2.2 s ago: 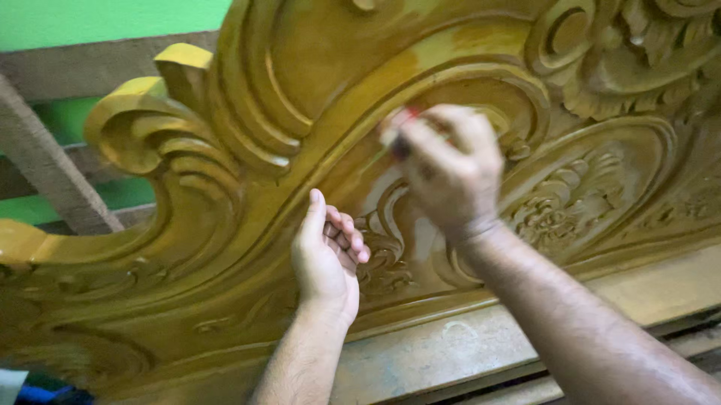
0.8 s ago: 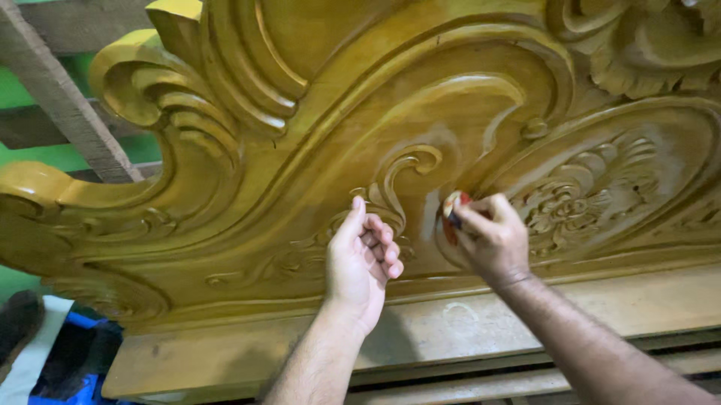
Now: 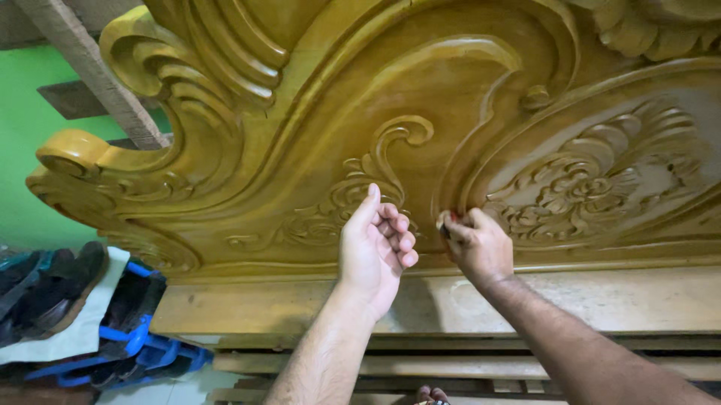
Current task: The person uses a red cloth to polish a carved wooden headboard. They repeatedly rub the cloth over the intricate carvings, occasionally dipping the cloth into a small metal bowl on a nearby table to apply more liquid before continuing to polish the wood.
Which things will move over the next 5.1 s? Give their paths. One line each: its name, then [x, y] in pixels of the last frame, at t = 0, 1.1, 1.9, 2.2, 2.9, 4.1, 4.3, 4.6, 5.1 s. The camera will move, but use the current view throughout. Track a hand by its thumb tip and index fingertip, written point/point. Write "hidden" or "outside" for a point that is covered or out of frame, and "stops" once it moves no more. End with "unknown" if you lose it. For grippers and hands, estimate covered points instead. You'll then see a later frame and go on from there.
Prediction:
red patterned cloth: [449, 225] [541, 363] hidden hidden hidden hidden hidden hidden hidden
left hand: [368, 188]/[389, 214] outside/[540, 319] unknown
right hand: [444, 226]/[442, 221] [568, 362]/[557, 318] unknown

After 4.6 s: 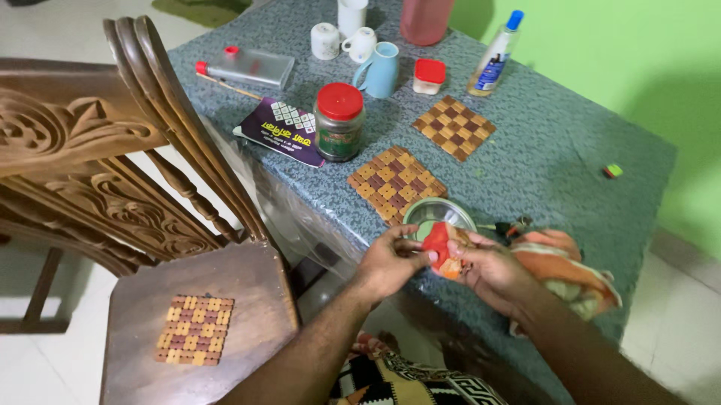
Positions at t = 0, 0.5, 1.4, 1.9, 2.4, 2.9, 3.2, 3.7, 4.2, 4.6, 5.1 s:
red patterned cloth: [443, 247] [470, 218] [442, 229] [437, 218] [454, 215] [454, 215] [461, 213] [450, 222] [457, 216] stops
left hand: [432, 257]/[416, 231] [418, 232]/[411, 236] [412, 233]/[407, 237] [413, 232]/[407, 238] [411, 234]/[407, 237] [406, 231]/[403, 237] [411, 238]/[406, 243] [408, 239]/[405, 242] [400, 233]/[400, 236] stops
right hand: [454, 240]/[442, 230] [465, 217]/[459, 206] [449, 244]/[442, 240] [441, 229]/[438, 223] [447, 218]/[447, 209] [458, 209]/[452, 200] [457, 213]/[456, 202] [453, 215]/[440, 201] [455, 208]/[442, 199] [454, 220]/[445, 203] [458, 212]/[443, 197]

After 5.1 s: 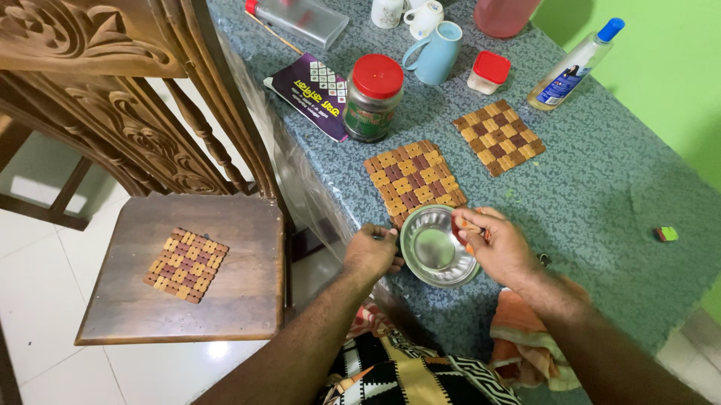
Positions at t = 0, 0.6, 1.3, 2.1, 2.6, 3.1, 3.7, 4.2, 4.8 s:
red patterned cloth: [464, 232] [456, 232] [324, 221] outside outside hidden hidden hidden hidden
left hand: [395, 230]/[391, 237] [388, 240]/[385, 246] [319, 262]/[291, 221] outside outside unknown
right hand: [465, 233]/[453, 212] [457, 237]/[454, 212] [347, 216]/[321, 203] outside outside unknown

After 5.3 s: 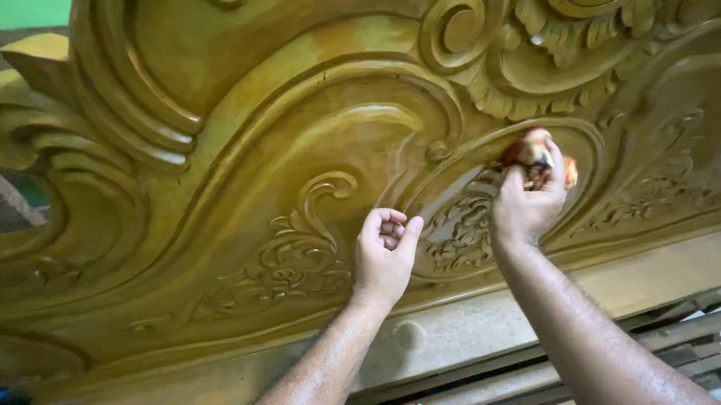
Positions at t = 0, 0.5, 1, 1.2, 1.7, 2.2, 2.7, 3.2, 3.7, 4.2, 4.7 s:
red patterned cloth: [539, 159] [444, 107] [636, 60] [508, 101] [414, 170] [437, 127] [415, 133] [329, 192] [258, 233] [381, 168] [414, 166]
left hand: [420, 220]/[405, 221] [432, 151]/[409, 142] [444, 151]/[422, 144] [415, 149]/[402, 139] [355, 173]/[345, 166] [328, 173]/[315, 164] [289, 206]/[281, 202] [247, 229]/[247, 230] [199, 258]/[222, 260] [215, 259]/[236, 270] [248, 260]/[269, 277]
right hand: [516, 162]/[538, 135] [449, 139]/[430, 112] [608, 67]/[637, 24] [478, 122]/[487, 97] [415, 189]/[395, 167] [420, 150]/[427, 109] [395, 154]/[402, 113] [330, 198]/[317, 185] [265, 252]/[234, 235] [367, 183]/[378, 149] [387, 186]/[403, 143]

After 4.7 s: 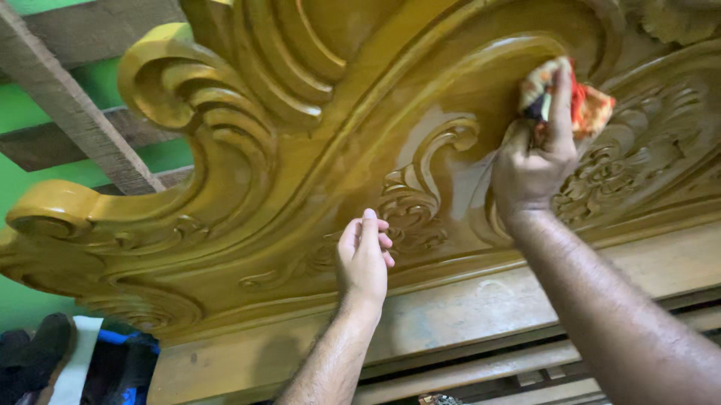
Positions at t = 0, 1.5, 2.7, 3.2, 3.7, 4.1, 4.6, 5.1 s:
red patterned cloth: [563, 101] [389, 247] outside outside outside outside outside outside
left hand: [367, 213]/[385, 230] [282, 264]/[305, 278] [408, 71]/[388, 24] [516, 24]/outside [639, 1]/outside outside outside outside
right hand: [522, 128]/[555, 75] [380, 249]/[388, 243] outside outside [564, 51]/outside outside outside outside

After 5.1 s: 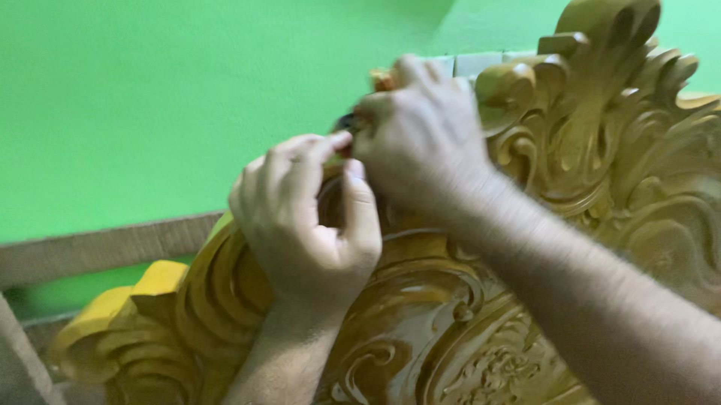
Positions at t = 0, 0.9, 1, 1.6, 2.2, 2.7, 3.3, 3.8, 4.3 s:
red patterned cloth: [366, 104] [358, 127] [398, 113] [519, 164] [518, 62] [529, 36] [490, 47] [431, 65] [554, 132]
left hand: [355, 168]/[343, 140] [327, 121]/[322, 126] [335, 134]/[326, 132] [350, 150]/[352, 149] [472, 130]/[474, 102] [451, 116]/[463, 87] [431, 135]/[453, 82] [426, 99]/[407, 60] [446, 110]/[436, 76]
right hand: [352, 125]/[370, 125] [362, 122]/[342, 109] [393, 120]/[387, 111] [525, 165]/[533, 160] [514, 93]/[495, 82] [568, 28]/[533, 31] [509, 38]/[481, 40] [403, 123]/[408, 90] [555, 144]/[559, 115]

